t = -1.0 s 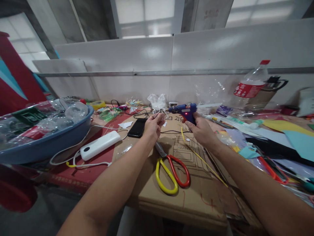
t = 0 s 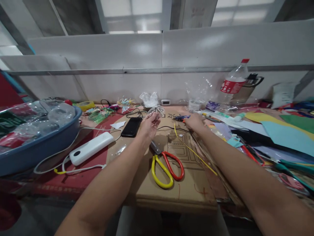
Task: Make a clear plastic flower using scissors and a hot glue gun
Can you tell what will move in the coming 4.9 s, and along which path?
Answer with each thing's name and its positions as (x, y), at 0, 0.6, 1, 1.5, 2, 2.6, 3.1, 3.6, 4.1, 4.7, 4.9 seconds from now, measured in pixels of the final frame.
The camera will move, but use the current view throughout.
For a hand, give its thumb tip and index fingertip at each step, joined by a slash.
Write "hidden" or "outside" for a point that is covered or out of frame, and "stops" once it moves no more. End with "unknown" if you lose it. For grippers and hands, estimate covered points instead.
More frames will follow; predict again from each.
clear plastic flower: (156, 113) (157, 113) (160, 110) (164, 112) stops
long thin yellow strip: (192, 151) (179, 137) (191, 152) (199, 148) stops
left hand: (156, 113)/(155, 113) (160, 113)/(156, 114) (161, 112)/(158, 114) (168, 115)/(163, 116) (170, 115)/(164, 116) (171, 116)/(165, 116) stops
right hand: (183, 118)/(186, 117) (173, 125)/(175, 127) (170, 114)/(173, 115) (171, 111)/(177, 116) (172, 112)/(175, 117) (172, 112)/(176, 117) stops

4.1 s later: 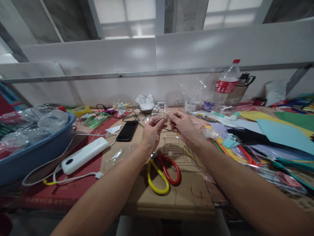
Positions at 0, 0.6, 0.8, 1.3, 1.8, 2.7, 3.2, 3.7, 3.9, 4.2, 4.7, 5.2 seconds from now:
long thin yellow strip: (187, 153) (187, 153) (188, 153) (167, 115) (167, 114) (181, 136) (190, 149) (188, 148) stops
left hand: (166, 119)/(161, 119) (166, 119)/(162, 119) (166, 119)/(161, 119) (164, 118)/(159, 119) (165, 118)/(160, 119) (165, 118)/(161, 120) (168, 119)/(162, 120) (168, 119)/(163, 120) (166, 119)/(162, 120) (167, 119)/(163, 119) (164, 117)/(162, 118) (159, 122)/(156, 115)

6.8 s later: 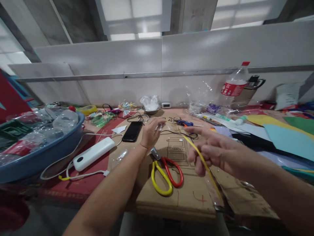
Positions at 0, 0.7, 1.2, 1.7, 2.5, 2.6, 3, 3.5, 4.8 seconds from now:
blue hot glue gun: (185, 123) (185, 123) (185, 123) (186, 118) (190, 98) (189, 99) (186, 99) (183, 104) (184, 107)
clear plastic flower: (162, 128) (172, 132) (160, 122) (163, 124) (158, 123) (159, 123) (160, 124) stops
long thin yellow strip: (201, 157) (178, 116) (163, 116) (167, 117) (163, 117) (164, 116) stops
left hand: (164, 124)/(166, 123) (177, 132)/(177, 131) (167, 121)/(164, 119) (164, 123)/(166, 121) (161, 122)/(162, 120) (161, 122)/(163, 120) stops
right hand: (195, 144)/(182, 129) (197, 73)/(180, 87) (182, 107)/(183, 109) unknown

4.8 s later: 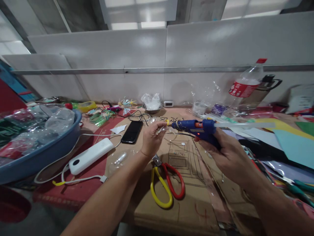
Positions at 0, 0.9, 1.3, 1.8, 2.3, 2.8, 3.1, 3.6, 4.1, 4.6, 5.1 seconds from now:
blue hot glue gun: (198, 127) (199, 127) (199, 128) (200, 127) (202, 126) (203, 125) (203, 124) (204, 124) (203, 124) (203, 123) (195, 125)
clear plastic flower: (163, 129) (163, 129) (163, 129) (164, 129) (164, 129) (165, 130) (165, 129) (165, 131) (166, 131) (165, 130) (157, 125)
left hand: (166, 127)/(167, 125) (167, 128)/(167, 126) (166, 128)/(167, 125) (167, 128)/(168, 126) (167, 129)/(168, 127) (167, 129)/(169, 127) (168, 129)/(169, 128) (168, 130)/(170, 129) (168, 130)/(170, 129) (168, 130)/(170, 128) (166, 125)/(162, 121)
right hand: (200, 140)/(198, 135) (201, 140)/(198, 135) (201, 140)/(200, 138) (201, 139)/(201, 138) (203, 139)/(200, 134) (203, 138)/(200, 130) (203, 138)/(200, 130) (204, 137)/(201, 131) (204, 137)/(204, 136) (202, 134)/(199, 124) (188, 125)/(194, 127)

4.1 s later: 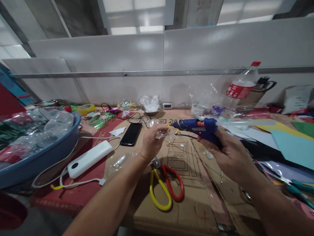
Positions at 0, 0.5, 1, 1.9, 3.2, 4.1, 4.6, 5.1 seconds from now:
blue hot glue gun: (200, 126) (200, 124) (193, 127) hidden hidden (187, 130) stops
clear plastic flower: (164, 133) (164, 132) (156, 127) (167, 135) (170, 138) stops
long thin yellow strip: (169, 128) (169, 128) (161, 122) (174, 129) (181, 127) (181, 128) stops
left hand: (167, 132)/(168, 131) (167, 132)/(168, 130) (165, 127)/(160, 123) (173, 137)/(171, 132) (174, 138)/(170, 131) (173, 137)/(169, 130) (174, 137)/(170, 130) (175, 140)/(171, 132)
right hand: (201, 138)/(201, 138) (200, 135)/(197, 126) (187, 126)/(192, 129) (182, 127)/(172, 130) (180, 132)/(181, 132) (180, 134)/(180, 136) (180, 136)/(180, 137) (182, 135)/(182, 137)

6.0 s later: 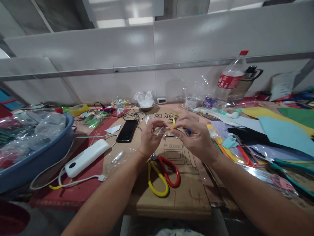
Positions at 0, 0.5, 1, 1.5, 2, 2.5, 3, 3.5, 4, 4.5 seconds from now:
clear plastic flower: (161, 130) (160, 130) (159, 132) (159, 131) (161, 132) (164, 134) (165, 136) (166, 136) (167, 134) (169, 132)
long thin yellow strip: (174, 122) (174, 122) (178, 125) (199, 148) (202, 127) (205, 133) (207, 146) (210, 148) (206, 133) (198, 135)
left hand: (168, 129)/(163, 123) (166, 128)/(162, 122) (166, 127)/(168, 127) (164, 127)/(167, 127) (167, 128)/(169, 129) (174, 134)/(173, 129) (171, 134)/(172, 127) (169, 133)/(171, 129) (173, 132)/(171, 127) (173, 131)/(172, 126)
right hand: (170, 130)/(171, 131) (170, 132)/(170, 132) (171, 139)/(172, 141) (174, 143)/(174, 145) (170, 137)/(171, 129) (175, 132)/(172, 133) (175, 136)/(172, 137) (175, 135)/(171, 132) (173, 132)/(172, 127) (173, 129)/(173, 128)

